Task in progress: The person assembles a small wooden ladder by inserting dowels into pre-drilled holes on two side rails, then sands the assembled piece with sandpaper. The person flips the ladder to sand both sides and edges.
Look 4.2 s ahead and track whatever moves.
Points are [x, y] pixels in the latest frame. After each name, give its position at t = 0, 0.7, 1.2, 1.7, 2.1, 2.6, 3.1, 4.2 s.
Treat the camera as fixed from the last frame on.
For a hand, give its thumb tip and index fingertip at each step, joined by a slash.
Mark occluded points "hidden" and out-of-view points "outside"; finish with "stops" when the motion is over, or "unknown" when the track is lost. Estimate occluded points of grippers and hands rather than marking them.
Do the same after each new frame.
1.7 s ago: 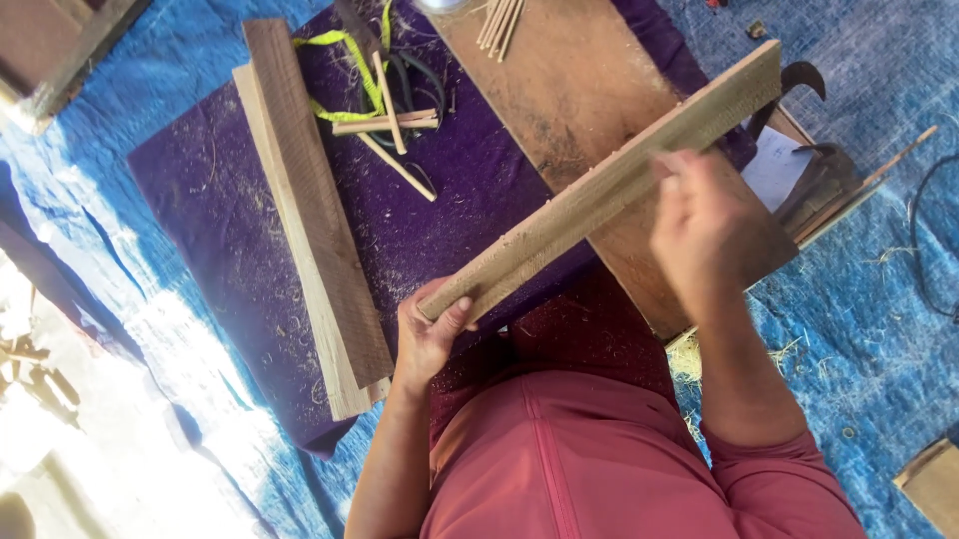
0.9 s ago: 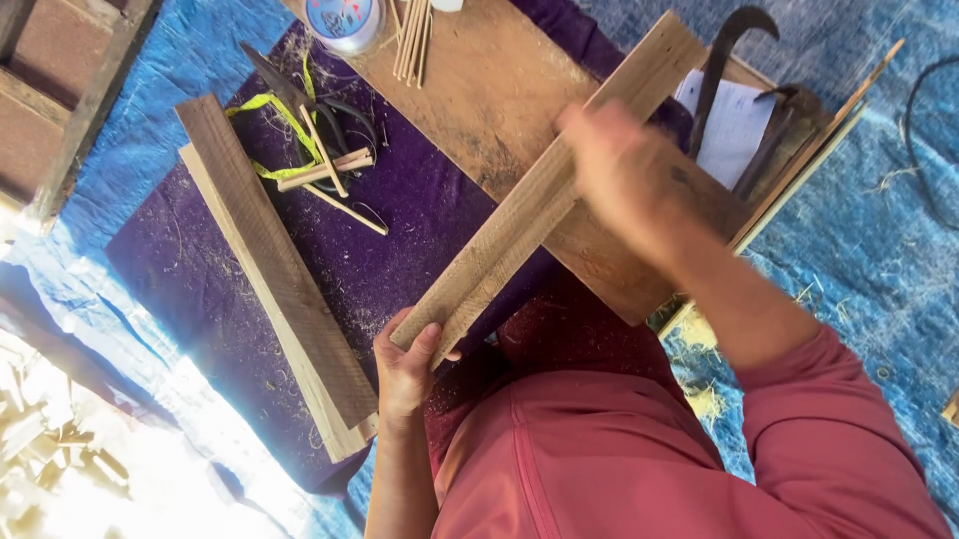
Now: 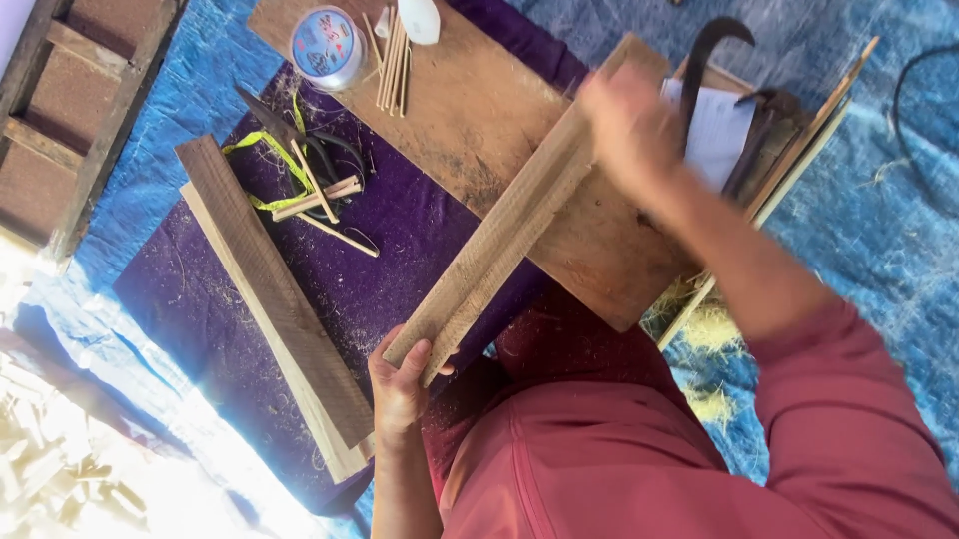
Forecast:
wooden plank with dowel rungs: [524, 210] [520, 210] [528, 214] [523, 217] [521, 225] [524, 213] [529, 203] [536, 255]
small piece of brown sandpaper: hidden hidden hidden hidden [581, 123] hidden hidden [651, 181]
left hand: [429, 341]/[430, 329] [429, 337]/[433, 326] [433, 340]/[434, 324] [392, 334]/[419, 311] [406, 341]/[429, 315] [372, 339]/[424, 312] [383, 339]/[430, 332] [406, 378]/[390, 364]
right hand: [616, 94]/[599, 112] [598, 149]/[573, 161] [611, 120]/[611, 122] [520, 234]/[516, 237] [600, 143]/[592, 131] [503, 242]/[497, 242] [474, 269]/[464, 271] [657, 186]/[658, 183]

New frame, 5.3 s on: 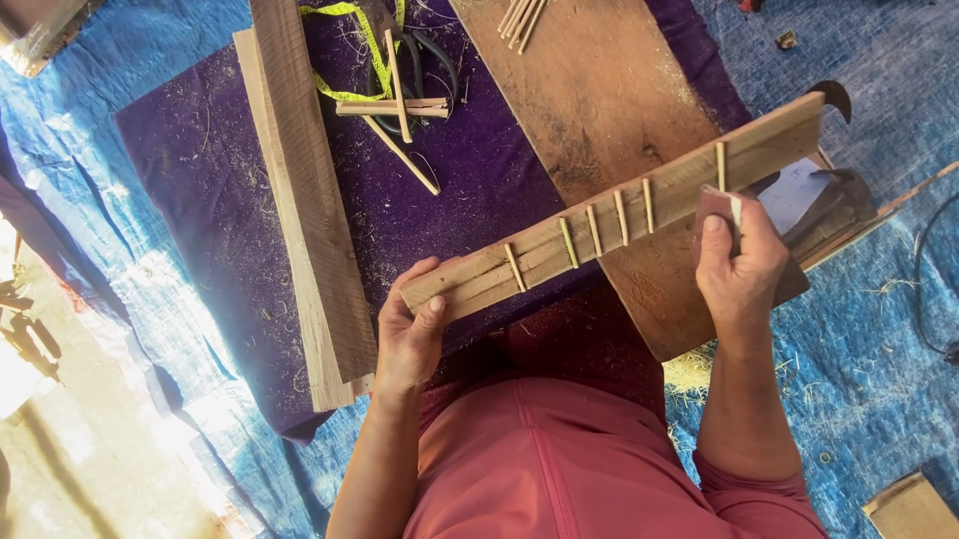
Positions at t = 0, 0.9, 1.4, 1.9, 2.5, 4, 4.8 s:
wooden plank with dowel rungs: [617, 216] [627, 182] [621, 180] [615, 169] [573, 135] [619, 156] [618, 138]
small piece of brown sandpaper: [718, 213] [528, 196] [512, 235] [514, 212] hidden [588, 225] [573, 157]
left hand: [439, 301]/[433, 262] [471, 272]/[466, 251] [466, 267]/[458, 247] [471, 266]/[462, 247] [460, 256]/[449, 241] [473, 264]/[440, 232] [568, 231]/[538, 180]
right hand: [717, 214]/[712, 198] [542, 204]/[533, 195] [527, 248]/[515, 238] [533, 226]/[518, 206] [517, 227]/[493, 207] [601, 246]/[591, 229] [571, 172]/[585, 164]

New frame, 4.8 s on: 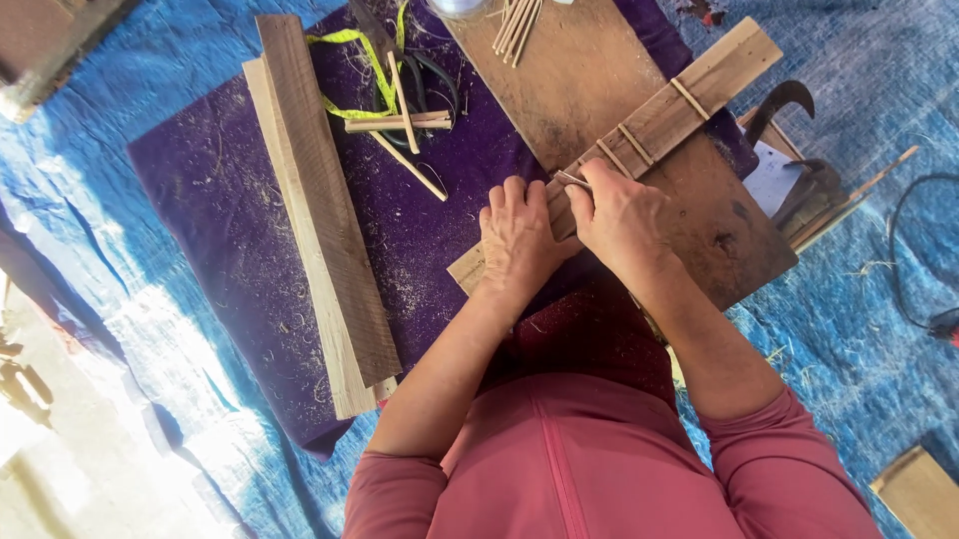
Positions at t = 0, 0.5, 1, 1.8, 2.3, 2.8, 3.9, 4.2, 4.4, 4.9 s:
wooden plank with dowel rungs: [614, 159] [616, 154] [612, 156] [602, 151] [598, 150] [602, 145] [594, 148] [591, 152] [591, 150] [597, 174]
small piece of brown sandpaper: [574, 180] hidden hidden hidden hidden hidden [591, 147] [597, 150] [601, 151] [612, 156]
left hand: [573, 250]/[541, 203] [569, 233]/[542, 188] [571, 237]/[539, 189] [562, 232]/[533, 180] [557, 231]/[530, 179] [556, 226]/[532, 170] [555, 229]/[527, 171] [553, 230]/[527, 171] [553, 232]/[527, 172] [538, 263]/[518, 206]
right hand: [573, 194]/[586, 185] [575, 197]/[575, 193] [587, 223]/[589, 220] [584, 200]/[584, 199] [585, 200]/[575, 200] [563, 161]/[561, 157] [597, 168]/[600, 165] [568, 148]/[564, 150] [613, 199]/[607, 204] [622, 168]/[622, 175]

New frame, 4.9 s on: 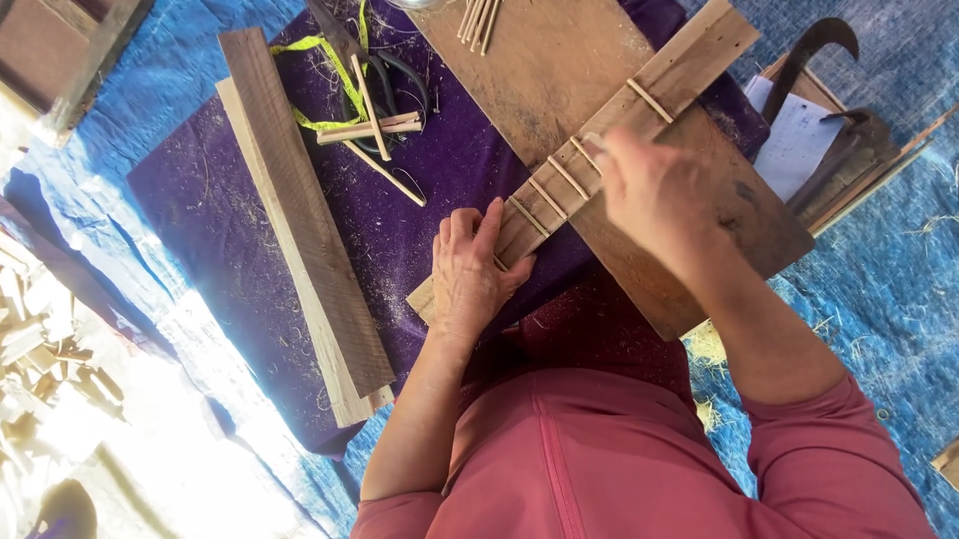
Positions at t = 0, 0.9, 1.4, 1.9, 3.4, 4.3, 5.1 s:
wooden plank with dowel rungs: [581, 165] [572, 168] [572, 161] [570, 163] [571, 157] [562, 165] [563, 167]
small piece of brown sandpaper: [595, 145] hidden hidden hidden hidden [571, 124] [621, 141]
right hand: [606, 159]/[607, 166] [556, 173]/[556, 174] [556, 173]/[549, 168] [562, 136]/[554, 132] [603, 203]/[591, 205] [578, 136]/[582, 135] [585, 167]/[568, 161]

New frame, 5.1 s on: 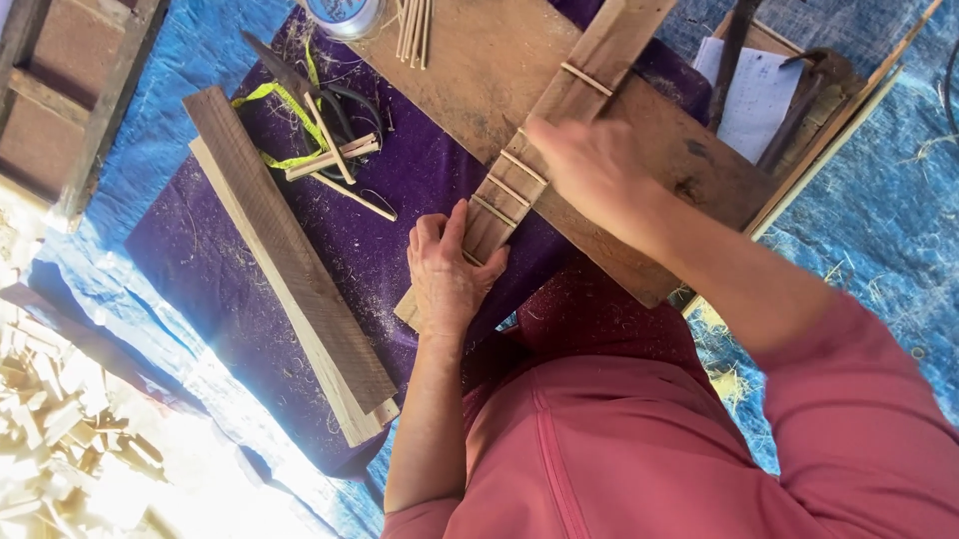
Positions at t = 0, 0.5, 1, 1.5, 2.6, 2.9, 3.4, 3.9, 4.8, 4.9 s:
wooden plank with dowel rungs: [532, 160] [527, 198] [513, 196] [508, 195] [506, 197] stops
small piece of brown sandpaper: [581, 124] [614, 128] [503, 174] hidden [501, 111] [559, 179] hidden hidden hidden hidden
left hand: [503, 256]/[462, 207] [483, 293]/[449, 236] [528, 225]/[493, 175] [530, 220]/[495, 169] stops
right hand: [554, 156]/[537, 154] [611, 143]/[624, 147] [522, 185]/[523, 187] [524, 180]/[524, 183] [531, 120]/[523, 125] [586, 191]/[580, 193] [554, 133]/[552, 134] [567, 153]/[564, 149] [563, 132]/[560, 132] [540, 150]/[535, 154]

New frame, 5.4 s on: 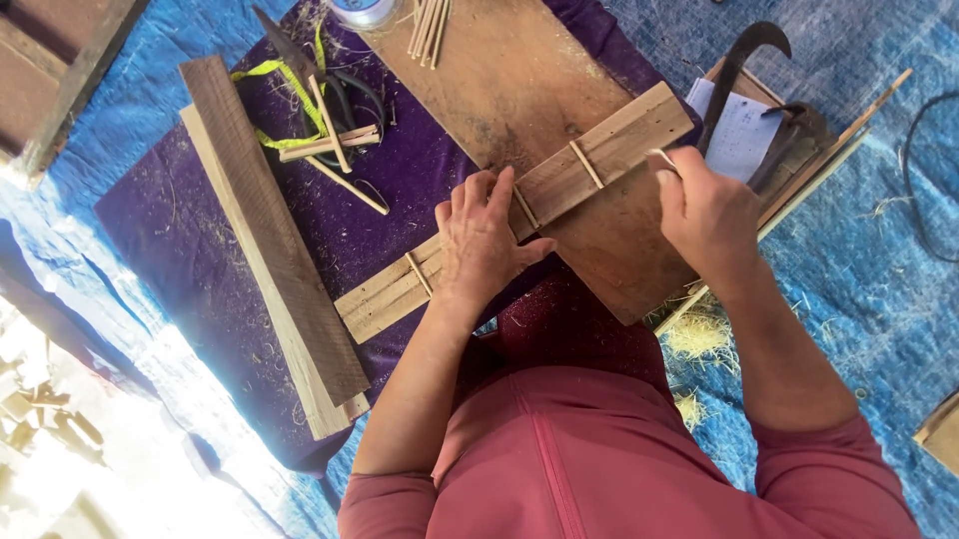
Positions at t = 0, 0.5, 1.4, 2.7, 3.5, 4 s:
wooden plank with dowel rungs: [514, 211] [514, 215] [506, 218] [504, 216] [493, 216] [490, 218]
small piece of brown sandpaper: [661, 160] [553, 138] [540, 121] [560, 170] [535, 118] [532, 117]
left hand: [548, 252]/[509, 173] [578, 205]/[545, 153] [575, 213]/[546, 157] [568, 212]/[542, 158] [579, 198]/[537, 150] [566, 211]/[538, 151]
right hand: [660, 180]/[666, 172] [580, 144]/[572, 150] [570, 137]/[563, 138] [583, 191]/[582, 190] [553, 129]/[555, 133] [547, 130]/[552, 135]

